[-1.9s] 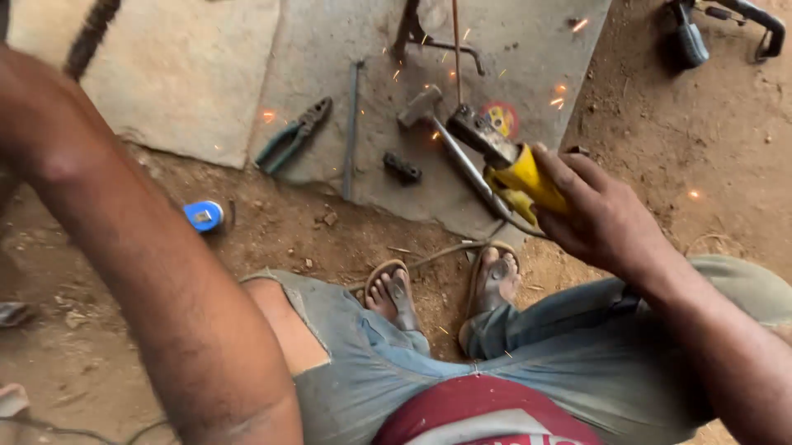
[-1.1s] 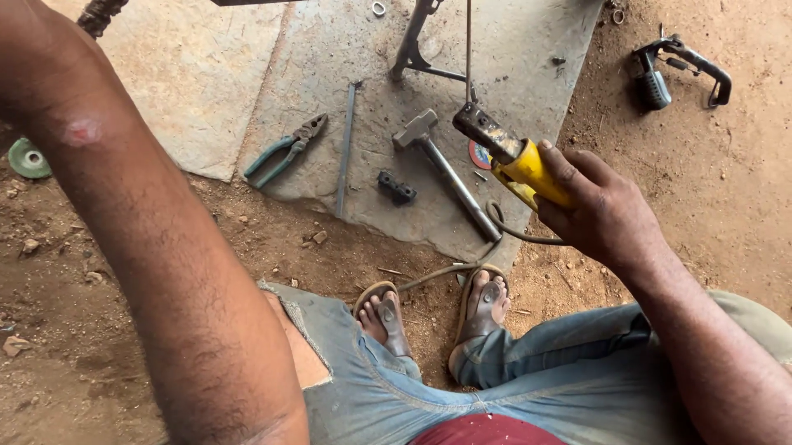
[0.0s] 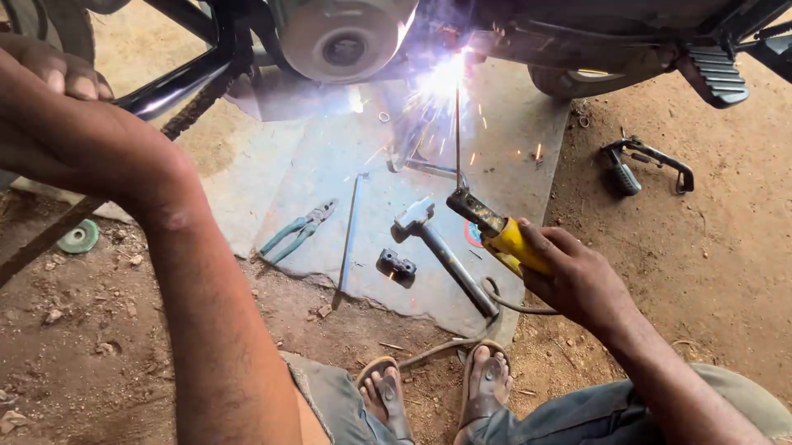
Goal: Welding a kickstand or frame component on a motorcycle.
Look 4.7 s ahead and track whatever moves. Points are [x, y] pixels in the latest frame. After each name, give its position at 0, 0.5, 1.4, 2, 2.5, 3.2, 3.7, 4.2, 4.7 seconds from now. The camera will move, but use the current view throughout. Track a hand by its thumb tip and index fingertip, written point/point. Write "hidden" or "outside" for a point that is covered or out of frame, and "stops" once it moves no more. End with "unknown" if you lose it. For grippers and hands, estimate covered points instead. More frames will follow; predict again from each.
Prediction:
left hand: outside/[67, 90] outside/[57, 86] outside/[65, 109] outside/[62, 112] outside/[59, 108] outside/[33, 107] outside/[55, 112] outside/[39, 109] outside/[37, 111]

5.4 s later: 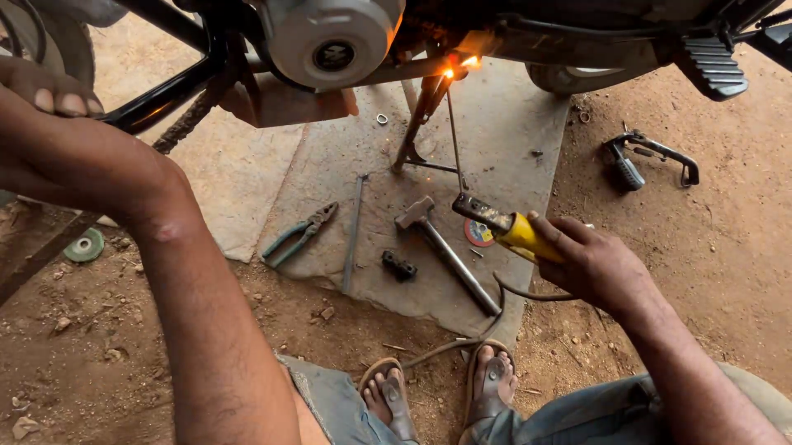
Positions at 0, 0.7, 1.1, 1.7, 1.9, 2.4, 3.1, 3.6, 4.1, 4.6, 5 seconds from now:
left hand: outside/[61, 122] outside/[54, 119] outside/[46, 115] outside/[61, 116] outside/[58, 126] stops

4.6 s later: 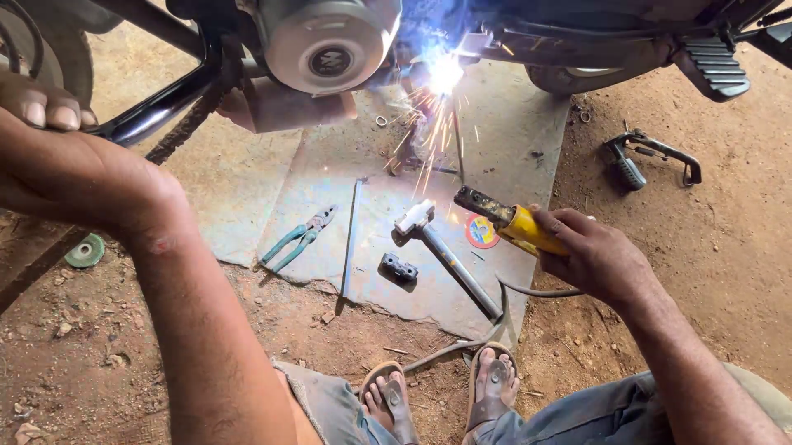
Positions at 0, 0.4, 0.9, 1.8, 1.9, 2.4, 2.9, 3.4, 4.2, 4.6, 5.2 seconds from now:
yellow welding electrode holder with rod: [520, 225] [517, 235] [520, 224] [520, 223] [520, 224] [518, 229] [519, 225] [520, 223] [513, 222] [518, 229] [542, 210]
right hand: [543, 262]/[532, 210] [542, 265]/[527, 215] [544, 260]/[533, 210] [544, 259]/[534, 208] [544, 259]/[533, 208] [544, 264]/[531, 213] [545, 259]/[534, 207] [544, 258]/[533, 207] [544, 245]/[526, 210] [517, 265]/[530, 207] [525, 255]/[554, 186]

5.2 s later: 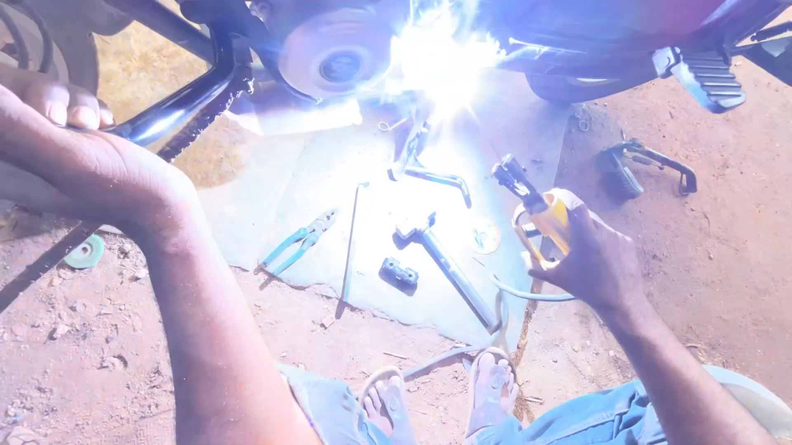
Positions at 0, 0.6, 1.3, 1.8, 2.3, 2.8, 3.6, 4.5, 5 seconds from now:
left hand: outside/[54, 108] [2, 114]/[74, 116] outside/[60, 109] outside/[66, 120] outside/[60, 125] outside/[60, 127] outside/[62, 129] outside/[53, 125] outside/[53, 134]

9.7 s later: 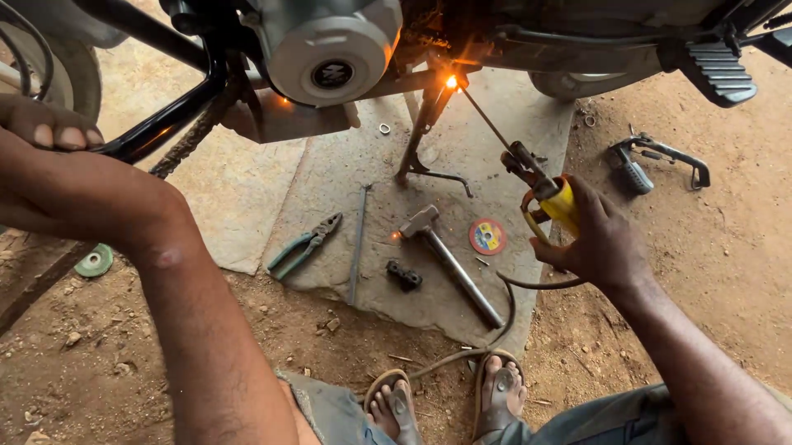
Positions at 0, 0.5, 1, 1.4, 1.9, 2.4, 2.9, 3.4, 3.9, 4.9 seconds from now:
left hand: outside/[57, 148] outside/[61, 148] outside/[51, 152] outside/[51, 147] outside/[55, 149] outside/[61, 151] outside/[47, 158] outside/[43, 155] outside/[43, 151] outside/[52, 173]

